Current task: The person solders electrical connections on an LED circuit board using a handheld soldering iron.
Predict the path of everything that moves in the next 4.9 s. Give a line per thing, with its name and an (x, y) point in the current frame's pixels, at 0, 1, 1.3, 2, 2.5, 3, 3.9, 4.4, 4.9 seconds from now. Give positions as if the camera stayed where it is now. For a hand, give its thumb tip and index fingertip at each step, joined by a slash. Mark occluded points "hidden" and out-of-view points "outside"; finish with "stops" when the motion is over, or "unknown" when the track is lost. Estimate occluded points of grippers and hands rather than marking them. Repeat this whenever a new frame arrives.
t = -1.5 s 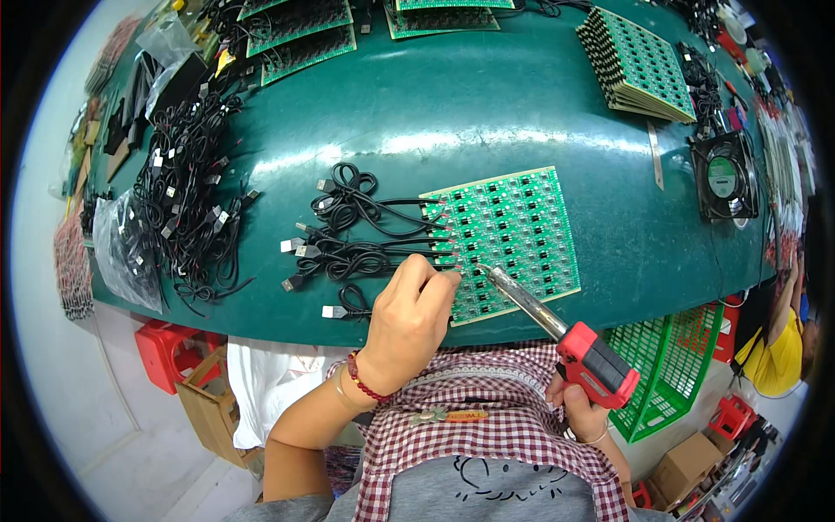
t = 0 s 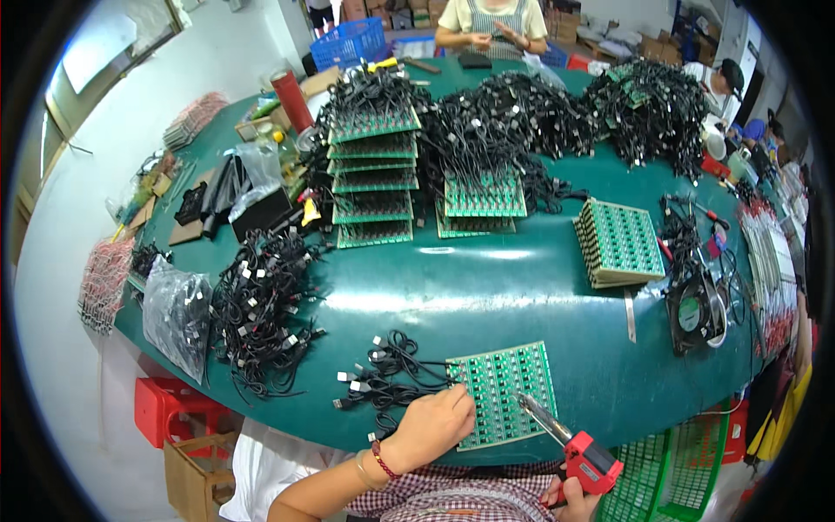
red soldering gun: (584, 459) (586, 439) (586, 438) (607, 438) (605, 441) (610, 442) (621, 434) (620, 440) (619, 447)
left hand: (469, 416)/(464, 413) (463, 415)/(456, 412) (462, 417)/(457, 412) outside outside outside outside outside outside
right hand: (566, 479)/(566, 464) (569, 459)/(571, 444) (570, 455)/(573, 441) (594, 460)/(588, 442) (591, 464)/(585, 445) (597, 465)/(590, 446) (609, 454)/(602, 438) (608, 459)/(602, 444) (604, 469)/(597, 450)

